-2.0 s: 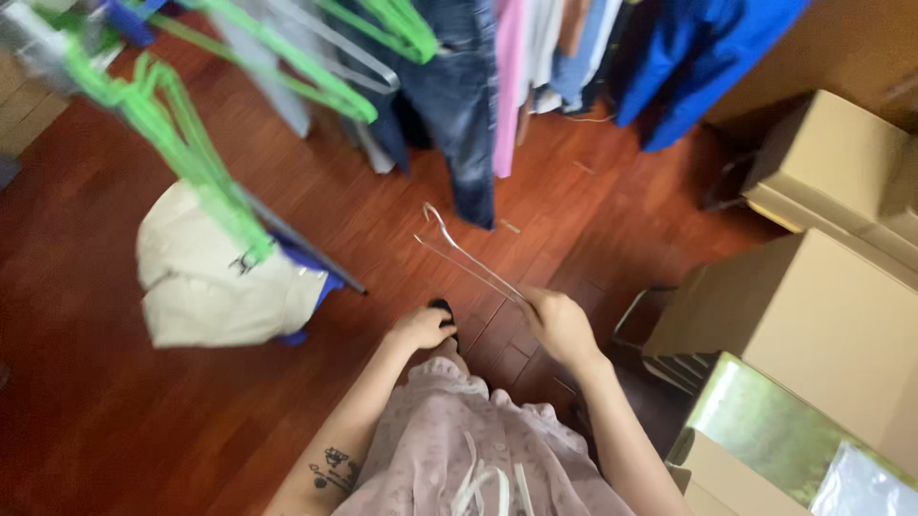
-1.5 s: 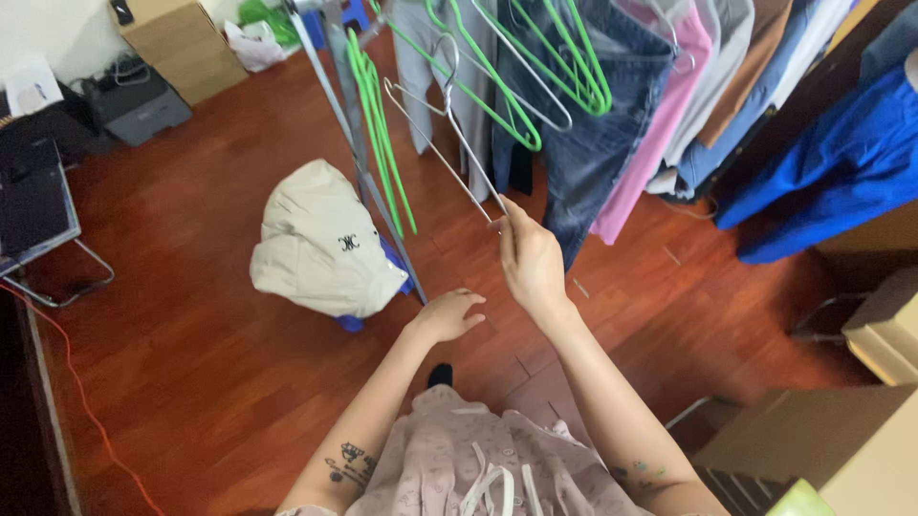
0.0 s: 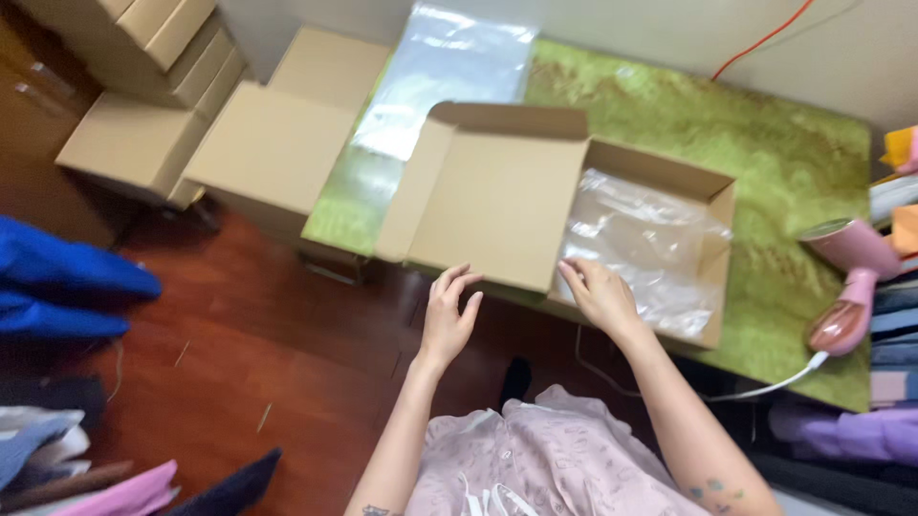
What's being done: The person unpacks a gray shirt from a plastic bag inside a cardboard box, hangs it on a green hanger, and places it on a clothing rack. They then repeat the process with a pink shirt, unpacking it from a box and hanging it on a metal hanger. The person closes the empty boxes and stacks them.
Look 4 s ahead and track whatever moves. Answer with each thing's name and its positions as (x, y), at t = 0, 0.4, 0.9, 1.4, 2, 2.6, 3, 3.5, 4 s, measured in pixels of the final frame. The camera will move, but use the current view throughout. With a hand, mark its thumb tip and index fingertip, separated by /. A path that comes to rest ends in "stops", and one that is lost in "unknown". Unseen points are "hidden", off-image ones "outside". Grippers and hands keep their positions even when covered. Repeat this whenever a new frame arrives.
clear plastic bag: (643, 251) (645, 246) (640, 237) (567, 197) (535, 202) (499, 214) (501, 221) (514, 218) (468, 205)
left hand: (479, 297)/(482, 281) (589, 271)/(582, 244) (578, 260)/(593, 220) (474, 130)/(470, 132) (439, 217)/(432, 199) (422, 188)/(414, 202) (420, 208)/(402, 167) (439, 183)/(442, 150) (391, 183)/(403, 162)
right hand: (562, 267)/(564, 267) (656, 282)/(684, 271) (676, 289)/(690, 288) (615, 270)/(609, 276) (629, 274)/(637, 275) (598, 222)/(594, 235) (597, 243)/(602, 246) (619, 214)/(622, 213) (567, 170)/(564, 167)

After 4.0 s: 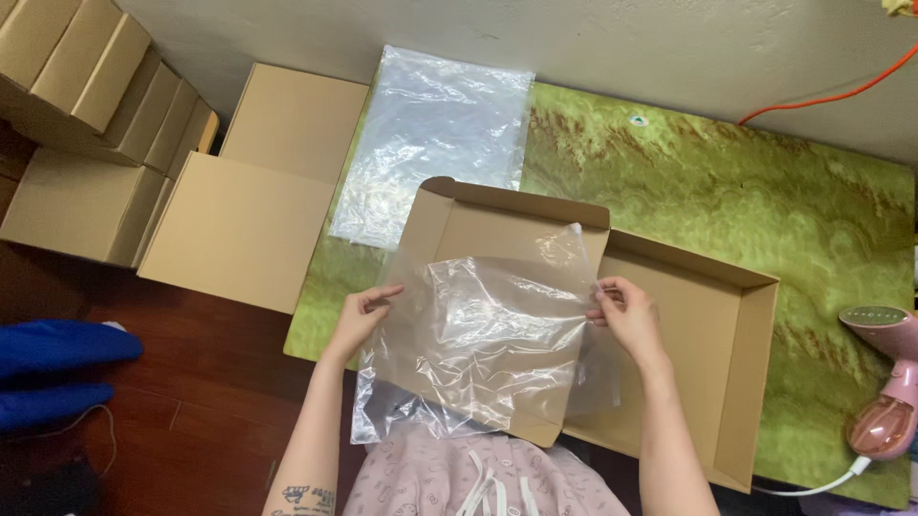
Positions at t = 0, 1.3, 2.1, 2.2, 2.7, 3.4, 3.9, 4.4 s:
clear plastic bag: (485, 337) (432, 177) (443, 166) (447, 161) stops
brown cardboard mailer box: (581, 330) (603, 356) (671, 311) (671, 311) (656, 315) (686, 360) (688, 408) (678, 374)
left hand: (391, 312)/(404, 286) (436, 244)/(430, 216) (462, 251)/(455, 213) (480, 256)/(478, 223) (595, 191)/(602, 209) (664, 259)/(674, 255) (661, 293)/(654, 262) (628, 357)/(609, 305)
right hand: (601, 297)/(597, 288) (584, 336)/(603, 362) (639, 308)/(640, 306) (641, 328)/(641, 322) (793, 371)/(794, 364) (833, 393)/(833, 379) (845, 448)/(845, 414) (732, 455)/(755, 452)

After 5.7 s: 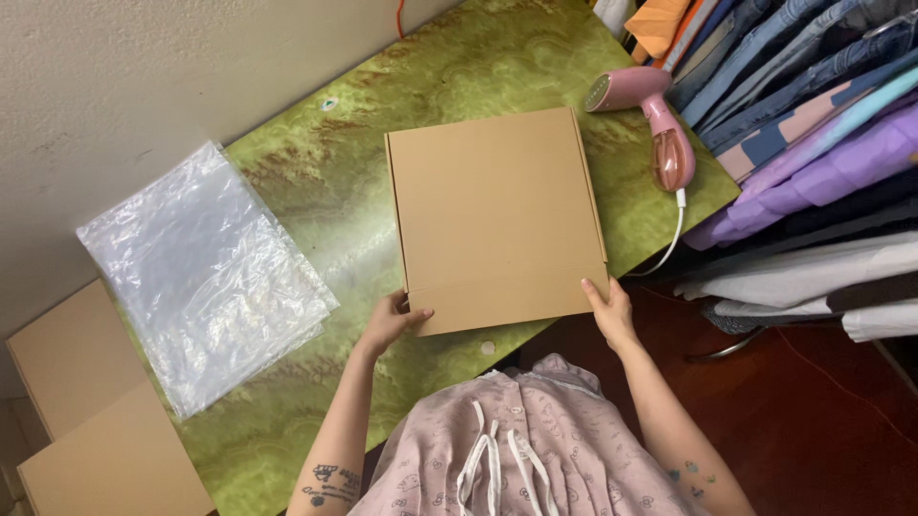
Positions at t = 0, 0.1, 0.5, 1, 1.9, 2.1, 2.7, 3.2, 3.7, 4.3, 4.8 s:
brown cardboard mailer box: (495, 219) (495, 219) (496, 217) (493, 208) (488, 195) (479, 235) (233, 439) outside outside outside (29, 354)
left hand: (437, 319)/(422, 290) (436, 318)/(423, 296) (435, 317)/(424, 298) (426, 314)/(414, 243) (421, 261)/(396, 260) (415, 295)/(404, 295) outside outside outside outside outside
right hand: (583, 278)/(594, 275) (580, 278)/(594, 274) (582, 284)/(592, 271) (575, 292)/(603, 227) (563, 220)/(579, 222) (562, 252)/(567, 242) (356, 427)/(352, 389) outside/(199, 514) outside/(24, 454) outside/(33, 348) (78, 355)/(99, 326)

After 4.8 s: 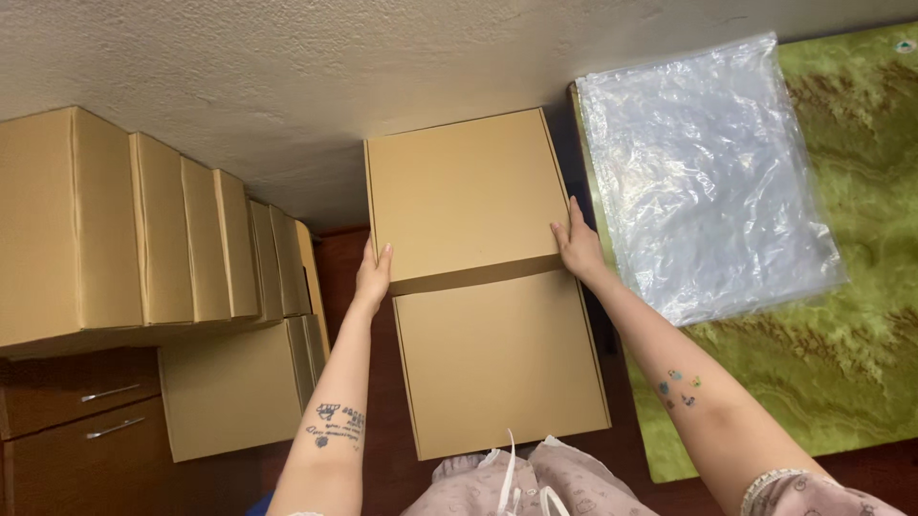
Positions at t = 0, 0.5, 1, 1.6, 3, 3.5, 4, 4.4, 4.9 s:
brown cardboard mailer box: (499, 365) (499, 365) (498, 366) (499, 429) (907, 448) outside outside outside outside
left hand: (392, 248)/(377, 239) (394, 258)/(366, 238) (408, 290)/(390, 287) (424, 461)/(416, 451) (763, 411)/(738, 390) outside outside/(907, 348) outside outside
right hand: (556, 225)/(571, 202) (555, 239)/(571, 217) (555, 290)/(587, 275) (579, 452)/(595, 449) outside outside outside outside outside

